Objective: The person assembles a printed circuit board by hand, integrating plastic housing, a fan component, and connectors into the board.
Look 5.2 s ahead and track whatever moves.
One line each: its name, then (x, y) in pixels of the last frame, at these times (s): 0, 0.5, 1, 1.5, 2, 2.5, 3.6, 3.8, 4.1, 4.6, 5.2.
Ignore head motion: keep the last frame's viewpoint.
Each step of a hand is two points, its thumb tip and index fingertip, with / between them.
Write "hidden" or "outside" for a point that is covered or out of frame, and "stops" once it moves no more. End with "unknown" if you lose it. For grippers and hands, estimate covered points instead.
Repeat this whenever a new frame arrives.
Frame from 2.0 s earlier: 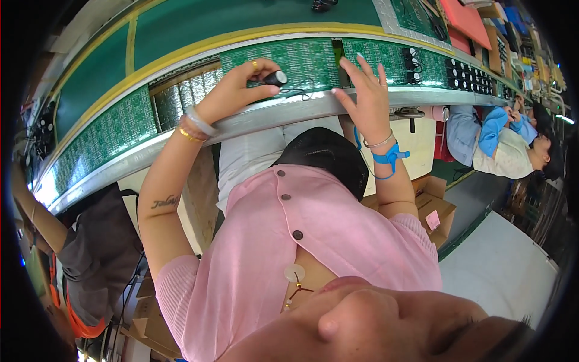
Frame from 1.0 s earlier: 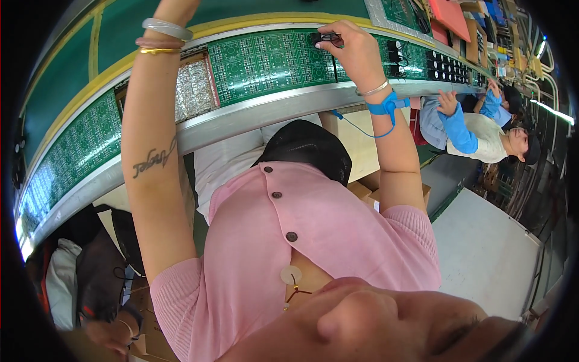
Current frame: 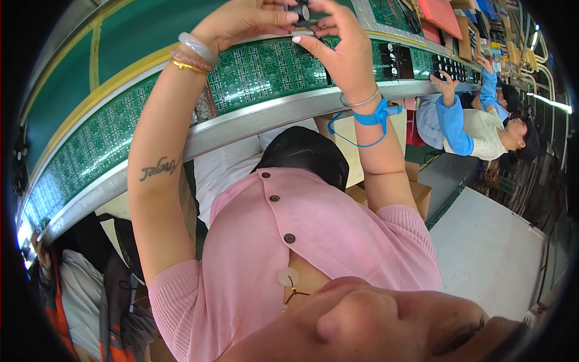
black cylindrical component with wire: (299, 12) (331, 68) (393, 70) (320, 63) (318, 56) (317, 60) (301, 60) (303, 61) (302, 60) (308, 62) (317, 60)
black cylindrical component with wire: hidden hidden hidden hidden hidden (291, 42) (315, 117) (313, 119) (312, 121) (323, 110) (324, 123)
left hand: (293, 19)/(301, 10) outside outside (241, 13)/(252, 9) (259, 14)/(265, 9) (281, 44)/(287, 27) (273, 60)/(303, 53) (273, 60)/(300, 53) (272, 60)/(296, 51) (282, 64)/(308, 54) (309, 134)/(324, 116)
right hand: (302, 40)/(317, 7) (333, 78)/(337, 62) (381, 87)/(389, 69) (323, 70)/(328, 59) (320, 65)/(322, 52) (322, 71)/(330, 54) (308, 129)/(313, 102) (308, 131)/(312, 105) (306, 132)/(310, 107) (317, 123)/(323, 97) (328, 136)/(322, 108)

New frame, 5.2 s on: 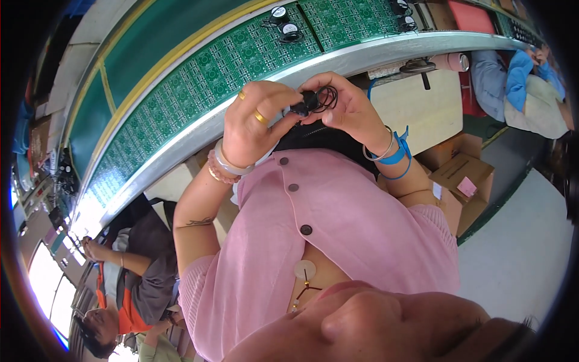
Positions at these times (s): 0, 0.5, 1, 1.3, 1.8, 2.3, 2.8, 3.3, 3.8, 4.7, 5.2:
black cylindrical component with wire: (309, 101) (347, 56) (359, 46) (361, 47) (350, 48) (326, 40) (345, 37) (363, 36) (366, 43) (464, 24) (464, 24)
green printed circuit board panel: (253, 54) (253, 54) (253, 54) (253, 54) (253, 54) (253, 54) (253, 54) (253, 54) (253, 54) (310, 24) (437, 10)
green printed circuit board panel: (152, 122) (152, 122) (152, 122) (152, 122) (152, 122) (152, 122) (152, 122) (152, 122) (152, 122) (152, 122) (161, 115)
left hand: (298, 116)/(299, 95) (199, 60)/(188, 42) (180, 64)/(171, 50) (183, 62)/(177, 49) (190, 54)/(187, 43) (282, 90)/(273, 61) (297, 99)/(279, 60) (301, 100)/(284, 62) (300, 103)/(284, 64) (334, 88)/(335, 56) (173, 150)/(150, 132)
right hand: (315, 116)/(306, 84) (319, 70)/(318, 48) (325, 57)/(315, 43) (331, 58)/(314, 45) (314, 75)/(315, 45) (309, 65)/(309, 43) (307, 59)/(312, 37) (321, 52)/(312, 37) (322, 60)/(308, 46) (260, 108)/(254, 76) (321, 16)/outside

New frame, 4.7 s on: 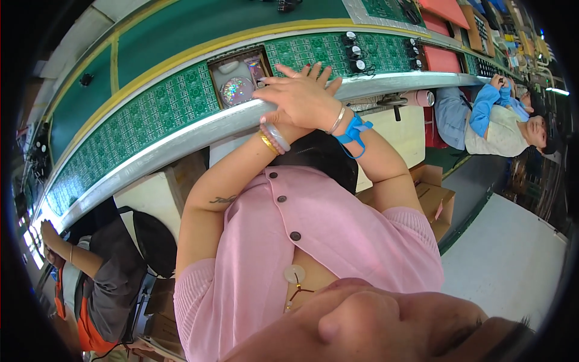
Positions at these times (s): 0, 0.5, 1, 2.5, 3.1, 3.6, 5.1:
black cylindrical component with wire: hidden (289, 4) outside (302, 44) (322, 41) (314, 44) (309, 43)
black cylindrical component with wire: hidden hidden hidden hidden hidden (248, 18) (326, 60)
green printed circuit board panel: (315, 54) (418, 55) stops
green printed circuit board panel: (167, 107) (166, 105) (285, 62) (274, 70) stops
left hand: (330, 111)/(338, 83) (166, 146)/(148, 121) (254, 87)/(256, 57) (290, 23)/(297, 46) outside (249, 14)/(255, 5) (253, 16)/(259, 11)
right hand: (265, 118)/(262, 89) (329, 49)/(330, 26) (297, 6)/outside (302, 57)/(304, 33) (325, 52)/(324, 37) (323, 51)/(316, 38) (331, 68)/(331, 52)

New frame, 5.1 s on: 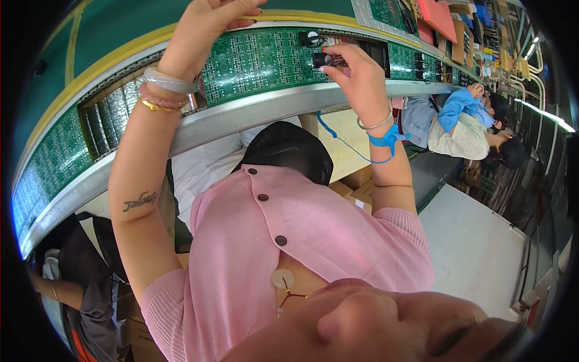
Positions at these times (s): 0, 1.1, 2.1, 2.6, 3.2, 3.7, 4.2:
black cylindrical component with wire: (323, 61) (308, 56) stops
black cylindrical component with wire: hidden hidden outside (306, 16) (396, 22) (323, 89) (315, 72)
black cylindrical component with wire: hidden hidden hidden hidden (254, 37) (193, 12) hidden
left hand: outside (260, 12)/(265, 9) (286, 0)/outside (296, 41)/outside (270, 33)/(269, 38) (189, 15)/(205, 0) (200, 4)/(215, 1)
right hand: (325, 70)/(328, 53) (312, 64)/(313, 51) (341, 67)/(357, 40) (305, 17)/(299, 7) (396, 36)/(385, 11) (319, 98)/(322, 83) (318, 82)/(319, 68)

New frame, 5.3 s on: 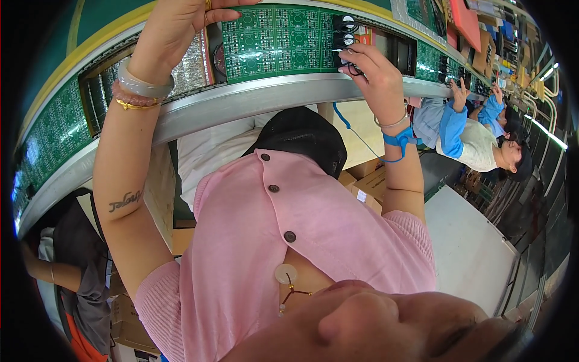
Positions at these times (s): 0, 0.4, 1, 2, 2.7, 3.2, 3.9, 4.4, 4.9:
black cylindrical component with wire: (344, 59) (343, 60) (343, 60) (379, 71) (437, 77) stops
black cylindrical component with wire: hidden outside (288, 54) (320, 68) (273, 48) (187, 73) (44, 138) (185, 70) (335, 63)
green printed circuit board panel: (285, 42) (285, 42) (285, 42) (285, 42) (285, 42) (290, 40) (426, 62) stops
green printed circuit board panel: (54, 131) (54, 131) (54, 131) (54, 131) (54, 131) (54, 131) (47, 124) (248, 37) (306, 43)
left hand: outside outside (286, 53)/(313, 48) (311, 51)/(332, 53) (253, 38)/(317, 33) (176, 71)/(207, 44) (51, 143)/(40, 121) (187, 85)/(207, 30) (330, 68)/(382, 30)
right hand: (346, 69)/(345, 56) (359, 88)/(371, 72) (361, 90)/(363, 74) (316, 93)/(326, 73) (356, 70)/(354, 52) (354, 79)/(349, 61) (271, 74)/(278, 39) (357, 53)/(366, 36) (328, 75)/(328, 40)

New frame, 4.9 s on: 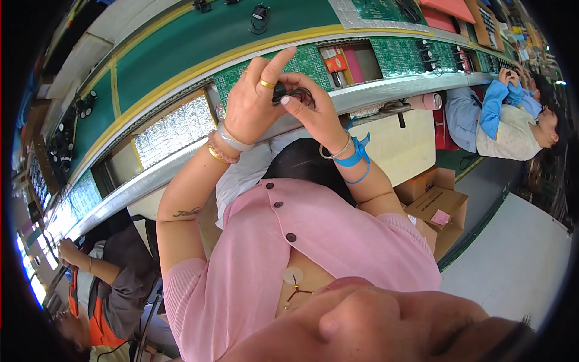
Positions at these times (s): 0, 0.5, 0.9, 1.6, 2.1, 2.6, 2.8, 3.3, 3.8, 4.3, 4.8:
black cylindrical component with wire: (283, 93) (328, 59) (317, 54) (316, 55) (316, 52) (319, 55) (320, 51) (319, 53) (303, 55) (303, 55) (294, 56)
black cylindrical component with wire: (260, 16) (252, 25) (247, 32) (247, 39) (260, 41) (264, 41) (265, 41) (256, 43) (291, 83) (303, 97) (281, 106)
left hand: (293, 98)/(299, 50) (278, 16)/outside (233, 25)/(241, 23) (228, 46)/(241, 28) (250, 43)/(259, 33) (253, 42)/(262, 34) (254, 42)/(263, 34) (248, 44)/(262, 29) (284, 87)/(290, 69) (270, 68)/(286, 49) (267, 60)/(294, 50)
right hand: (281, 104)/(279, 77) (326, 67)/(328, 50) (313, 62)/(314, 46) (315, 63)/(316, 50) (314, 60)/(316, 49) (316, 61)/(317, 49) (316, 59)/(318, 48) (315, 62)/(315, 50) (293, 103)/(297, 59) (303, 109)/(302, 89) (284, 117)/(285, 100)

